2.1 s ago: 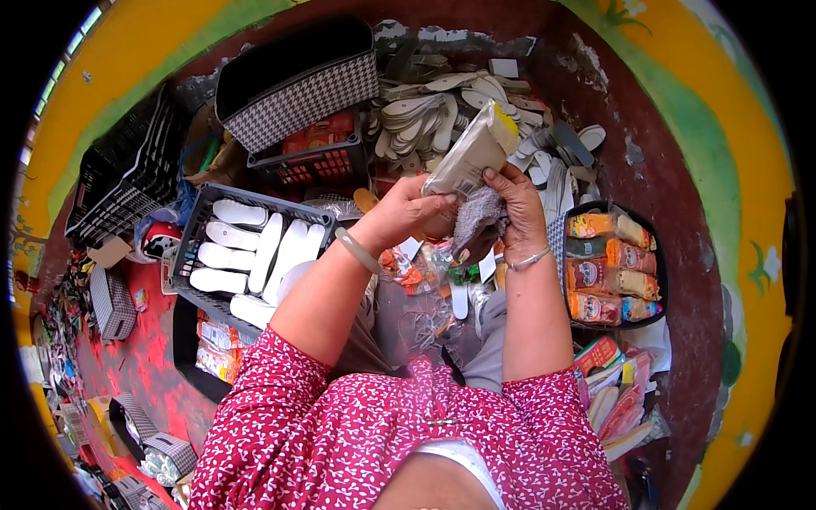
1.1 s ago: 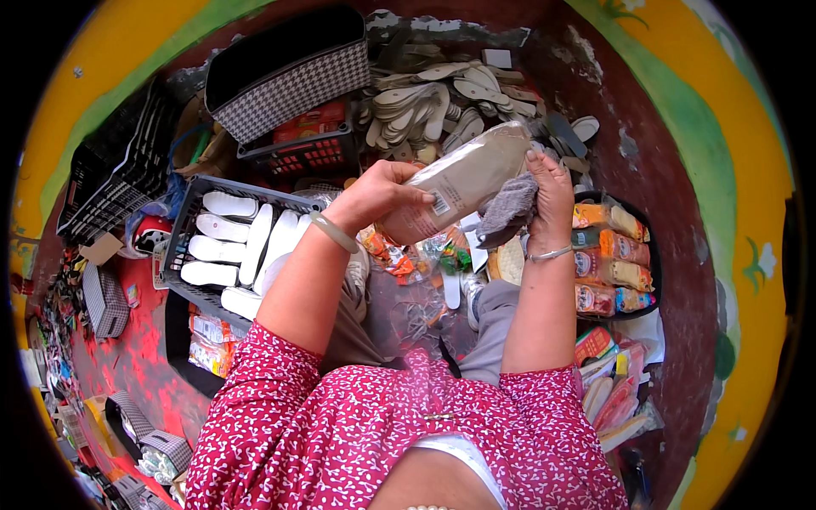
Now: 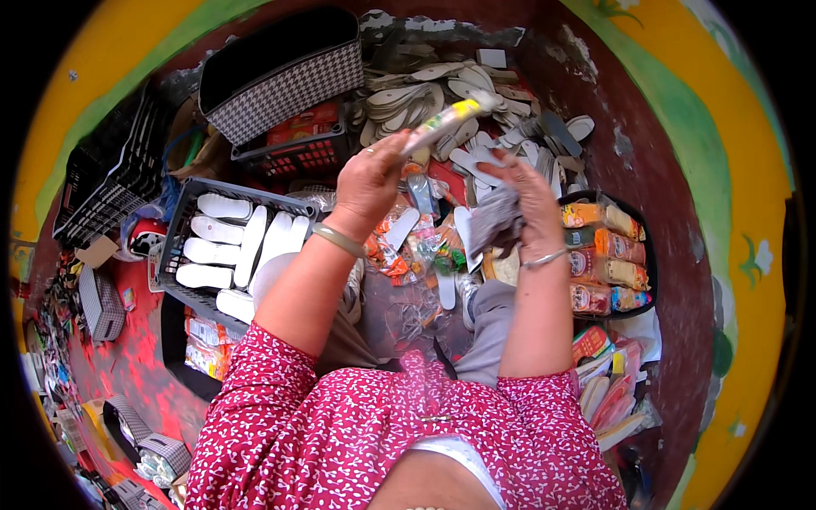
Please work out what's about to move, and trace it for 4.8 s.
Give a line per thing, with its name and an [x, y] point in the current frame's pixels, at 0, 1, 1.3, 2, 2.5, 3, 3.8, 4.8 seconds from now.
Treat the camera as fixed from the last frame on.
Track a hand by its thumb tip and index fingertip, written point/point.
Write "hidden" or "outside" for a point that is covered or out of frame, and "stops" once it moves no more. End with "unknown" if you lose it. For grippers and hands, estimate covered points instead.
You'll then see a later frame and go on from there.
yellow printed plastic insole packet: [433, 130] [423, 195] [407, 175] [417, 164] [426, 166] [430, 158] [428, 184] [419, 208]
gray wiping cloth: [495, 219] [460, 223] [437, 244] [450, 242] [458, 244] [454, 232] [461, 237] [456, 243]
left hand: [400, 163]/[409, 139] [414, 159]/[423, 173] [391, 140]/[400, 152] [409, 156]/[419, 154] [399, 146]/[419, 153] [416, 157]/[419, 163] [417, 163]/[436, 163] [409, 159]/[426, 154]
right hand: [511, 157]/[496, 159] [465, 171]/[453, 178] [424, 201]/[428, 205] [436, 195]/[430, 193] [448, 194]/[439, 196] [447, 188]/[448, 193] [458, 189]/[447, 186] [445, 196]/[447, 208]

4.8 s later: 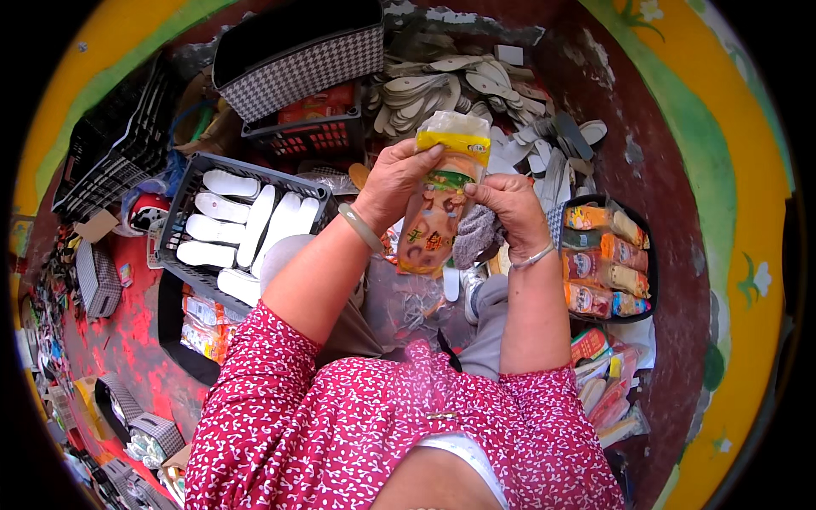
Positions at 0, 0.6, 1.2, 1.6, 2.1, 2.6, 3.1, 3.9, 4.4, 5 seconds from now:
yellow printed plastic insole packet: [441, 198] [430, 214] [452, 197] [467, 185] [453, 171] [452, 214] [443, 235] [460, 221] [462, 235] [433, 251]
gray wiping cloth: [476, 236] [486, 218] [495, 212] [514, 207] [511, 209] [518, 229] [538, 257] [554, 222] [558, 248] [485, 259]
white insoles in clear sleeve: hidden hidden hidden hidden hidden hidden [508, 204] [547, 187] [551, 203] [462, 214]
left hand: [436, 147]/[452, 144] [447, 161]/[459, 150] [462, 188]/[474, 176] [462, 200]/[473, 188] [447, 184]/[457, 157] [449, 230]/[456, 223] [436, 237]/[440, 235] [423, 241]/[432, 236] [438, 254]/[463, 237] [467, 242]/[470, 241]
right hand: [469, 187]/[468, 200] [485, 168]/[480, 168] [511, 164]/[503, 155] [530, 161]/[529, 142] [518, 178]/[521, 165] [522, 178]/[525, 174] [523, 208]/[520, 204] [575, 174]/[576, 166] [562, 205]/[559, 189] [483, 219]/[476, 211]

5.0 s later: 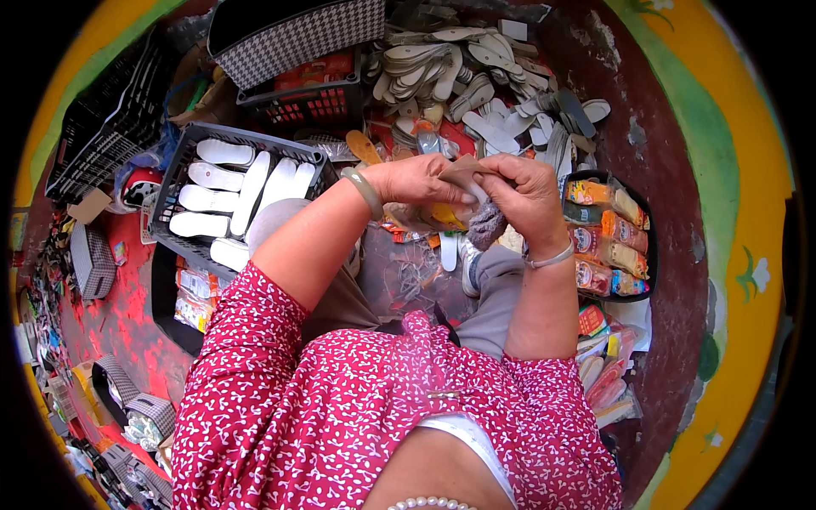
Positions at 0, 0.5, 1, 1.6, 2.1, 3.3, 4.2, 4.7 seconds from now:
yellow printed plastic insole packet: [431, 214] [417, 222] [437, 217] [389, 127] [445, 160] [442, 194] [431, 209] [446, 169]
gray wiping cloth: [486, 222] [568, 210] [593, 198] [540, 233] [468, 212] [461, 121] [447, 143] [557, 153]
white insoles in clear sleeve: [462, 176] [517, 184] [563, 123] [469, 187] hidden [405, 274] stops
left hand: [467, 206]/[469, 206] [461, 200]/[466, 203] [459, 162]/[470, 172] [380, 72]/[393, 76] [443, 99]/[452, 107] [446, 117]/[493, 136] [450, 183]/[476, 151] [453, 144]/[472, 112]
right hand: [484, 180]/[477, 172] [582, 162]/[582, 153] [632, 160]/[628, 154] [532, 204]/[536, 191] [455, 163]/[446, 150] [453, 132]/[462, 100] [458, 139]/[459, 112] [591, 129]/[570, 117]

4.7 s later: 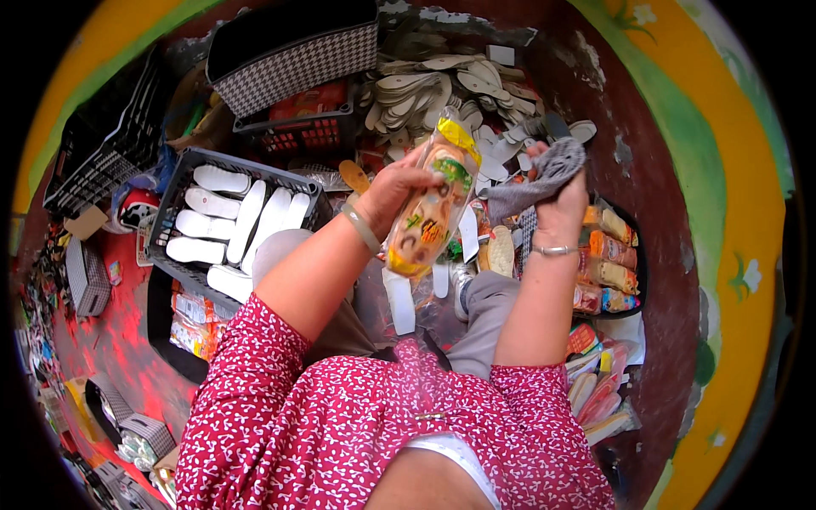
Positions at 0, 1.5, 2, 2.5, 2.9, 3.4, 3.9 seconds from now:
yellow printed plastic insole packet: [433, 200] [434, 128] [414, 159] [451, 134] [418, 127] [433, 129] [427, 233]
gray wiping cloth: [541, 178] [414, 189] [506, 176] [456, 173] [420, 202] [420, 173] [447, 154]
left hand: [439, 176]/[457, 144] [417, 139]/[436, 121] [398, 118]/[410, 92] [430, 144]/[424, 119] [401, 124]/[425, 122] [412, 122]/[444, 120] [445, 168]/[473, 165]
right hand: [573, 152]/[552, 142] [412, 171]/[438, 134] [529, 153]/[506, 129] [454, 151]/[461, 147] [429, 180]/[416, 163] [409, 205]/[419, 163] [446, 170]/[456, 132]

